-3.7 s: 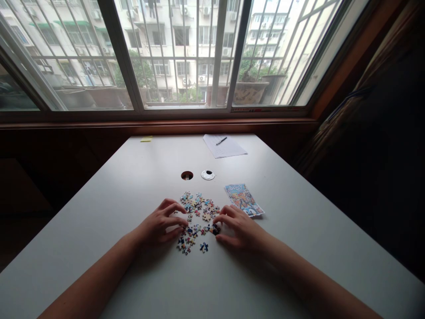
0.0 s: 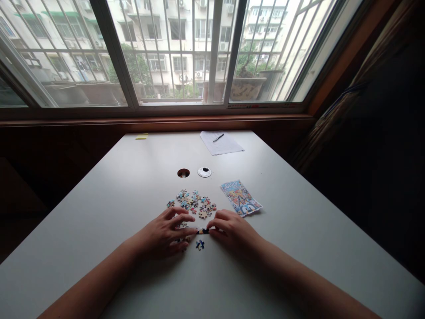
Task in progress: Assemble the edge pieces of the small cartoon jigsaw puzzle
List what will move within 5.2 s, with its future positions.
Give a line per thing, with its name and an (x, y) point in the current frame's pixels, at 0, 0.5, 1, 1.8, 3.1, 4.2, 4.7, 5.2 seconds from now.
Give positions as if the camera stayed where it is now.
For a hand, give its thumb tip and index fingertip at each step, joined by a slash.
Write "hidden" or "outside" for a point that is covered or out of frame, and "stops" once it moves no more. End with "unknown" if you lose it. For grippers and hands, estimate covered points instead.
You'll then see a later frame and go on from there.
left hand: (185, 242)/(198, 232) (182, 235)/(194, 230) (166, 211)/(178, 210) (158, 207)/(161, 216) (174, 242)/(181, 241) (181, 229)/(184, 227) (183, 226)/(189, 225) (186, 232)/(186, 224)
right hand: (212, 230)/(209, 230) (211, 232)/(208, 232) (212, 238)/(205, 235) stops

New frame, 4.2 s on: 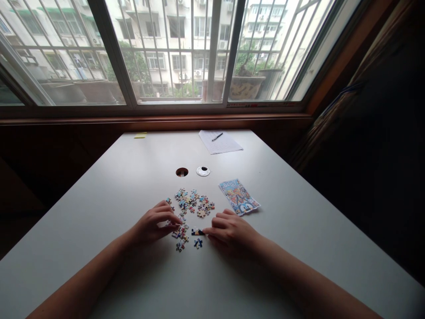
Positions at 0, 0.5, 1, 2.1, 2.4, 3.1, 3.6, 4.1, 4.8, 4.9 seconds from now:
blue and yellow edge puzzle piece: (181, 224) (183, 222) (183, 224) (190, 230) stops
left hand: (178, 227)/(181, 225) (181, 225)/(186, 224) (184, 231)/(183, 223) (188, 235)/(189, 227) (188, 237)/(189, 228) (184, 236)/(185, 227) (182, 236)/(189, 230) (186, 233)/(190, 230) (188, 233)/(185, 230) (188, 233)/(184, 231)

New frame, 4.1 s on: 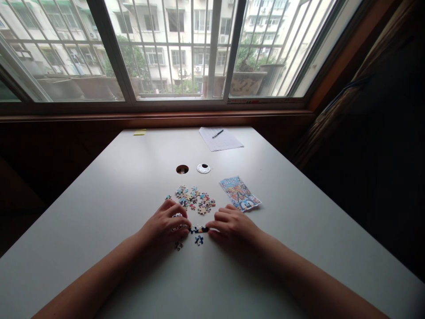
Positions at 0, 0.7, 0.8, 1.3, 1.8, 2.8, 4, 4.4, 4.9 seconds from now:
blue and yellow edge puzzle piece: (192, 230) (189, 229) (189, 230) (194, 226) (200, 226) (212, 224) (209, 226) stops
left hand: (187, 230)/(191, 226) (189, 230)/(186, 227) (189, 230)/(185, 228) (193, 227)/(190, 227) (197, 229)/(193, 229) (193, 235)/(204, 230) (193, 233)/(203, 228) (192, 233)/(202, 228) (184, 228)/(197, 226)

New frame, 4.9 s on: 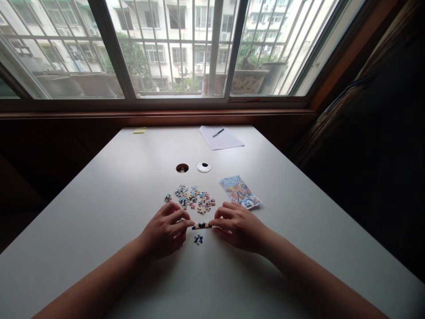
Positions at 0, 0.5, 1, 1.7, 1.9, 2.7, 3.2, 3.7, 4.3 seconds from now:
blue and red edge puzzle piece: hidden hidden hidden (224, 230) (224, 230) (219, 228) (217, 226) stops
left hand: (183, 228)/(196, 225) (184, 230)/(199, 230) (183, 230)/(198, 230) (176, 215)/(188, 217) (172, 211)/(185, 214) stops
right hand: (217, 230)/(209, 227) (215, 231)/(208, 230) (220, 223)/(214, 222) (234, 223)/(228, 225) (234, 230)/(226, 228) (223, 230)/(218, 231) (220, 228)/(217, 226) (220, 226)/(218, 226) (223, 227)/(220, 226)

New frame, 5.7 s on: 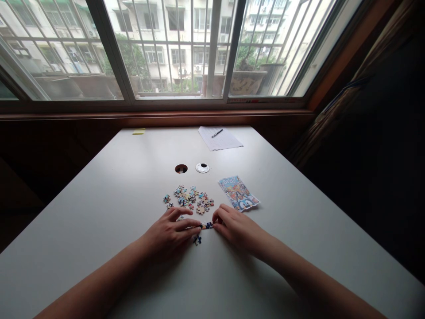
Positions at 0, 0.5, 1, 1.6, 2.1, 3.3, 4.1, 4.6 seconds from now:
left hand: (191, 235)/(203, 230) (191, 235)/(202, 231) (191, 235)/(203, 230) (182, 222)/(194, 219) (173, 209)/(183, 209) (173, 210)/(183, 212) stops
right hand: (217, 226)/(215, 224) (217, 224)/(215, 223) (214, 223)/(214, 224) (219, 217)/(217, 220) (223, 227)/(218, 225) (218, 229)/(216, 225) stops

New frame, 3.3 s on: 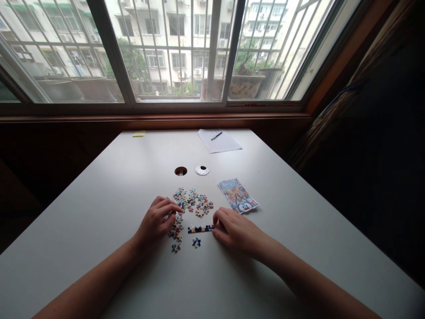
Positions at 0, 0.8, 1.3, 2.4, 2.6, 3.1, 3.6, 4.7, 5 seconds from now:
left hand: (173, 213)/(183, 214) (173, 213)/(183, 214) (173, 213)/(183, 215) (173, 213)/(183, 215) (172, 213)/(182, 216) (172, 213)/(182, 216) (169, 211)/(180, 213) (179, 234)/(195, 238) (174, 218)/(184, 222)

